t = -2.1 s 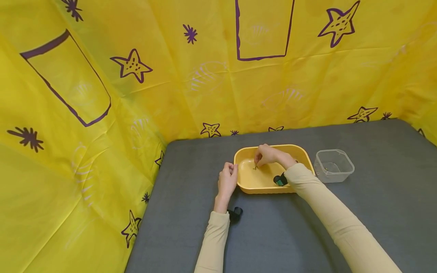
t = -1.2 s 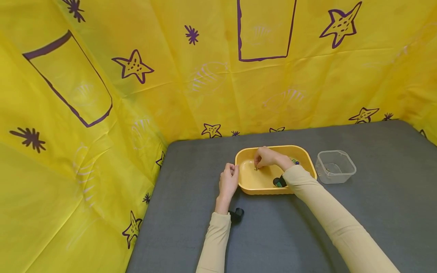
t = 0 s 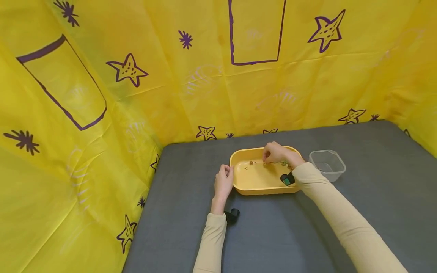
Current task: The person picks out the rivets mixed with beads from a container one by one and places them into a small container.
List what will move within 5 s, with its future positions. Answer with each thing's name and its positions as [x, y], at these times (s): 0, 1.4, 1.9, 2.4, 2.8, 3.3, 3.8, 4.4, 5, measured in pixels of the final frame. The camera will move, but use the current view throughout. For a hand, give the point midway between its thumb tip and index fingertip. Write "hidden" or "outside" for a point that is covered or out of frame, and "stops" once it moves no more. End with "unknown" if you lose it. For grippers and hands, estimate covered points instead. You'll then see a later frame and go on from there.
small metal rivet: [264, 165] [287, 159] [293, 158] [298, 154] [304, 155] [315, 156] [318, 166] stops
right hand: [263, 162] [288, 157] [292, 155] [298, 153] [305, 154] [315, 154] [316, 155] [302, 153] [282, 155]

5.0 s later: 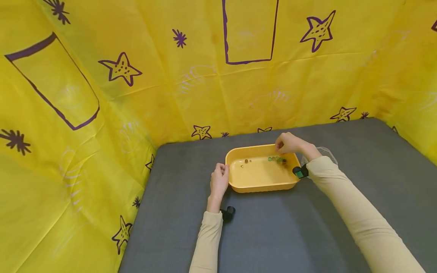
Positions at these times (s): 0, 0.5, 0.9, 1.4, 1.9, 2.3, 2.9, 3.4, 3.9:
right hand: [276, 153] [267, 156] [261, 157] [254, 159] [247, 162] [243, 164] [240, 165] stops

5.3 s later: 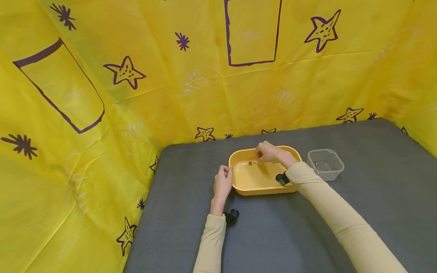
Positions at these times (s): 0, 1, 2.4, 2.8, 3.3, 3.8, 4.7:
small metal rivet: [257, 161] [272, 154] [298, 152] [302, 151] [311, 151] [316, 161] hidden
right hand: [257, 160] [273, 155] [298, 152] [303, 152] [312, 152] [317, 153] [302, 150]

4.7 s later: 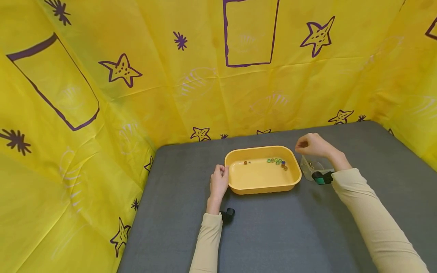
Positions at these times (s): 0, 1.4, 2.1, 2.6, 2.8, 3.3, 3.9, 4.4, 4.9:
right hand: [296, 151] [263, 155] [256, 158] [252, 158] [251, 158] [249, 160] stops

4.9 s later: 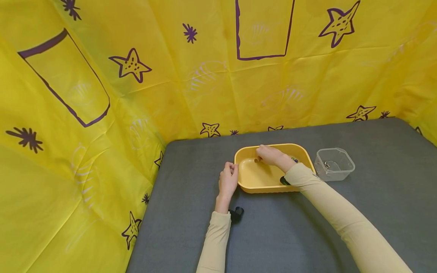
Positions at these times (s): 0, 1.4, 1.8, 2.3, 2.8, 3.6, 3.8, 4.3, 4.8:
small metal rivet: [259, 160] [263, 157] [267, 154] [274, 150] [285, 147] [307, 148] [313, 150] [323, 152] hidden
right hand: [259, 161] [263, 156] [266, 154] [272, 151] [283, 149] [307, 150] [312, 151] [322, 153] unknown

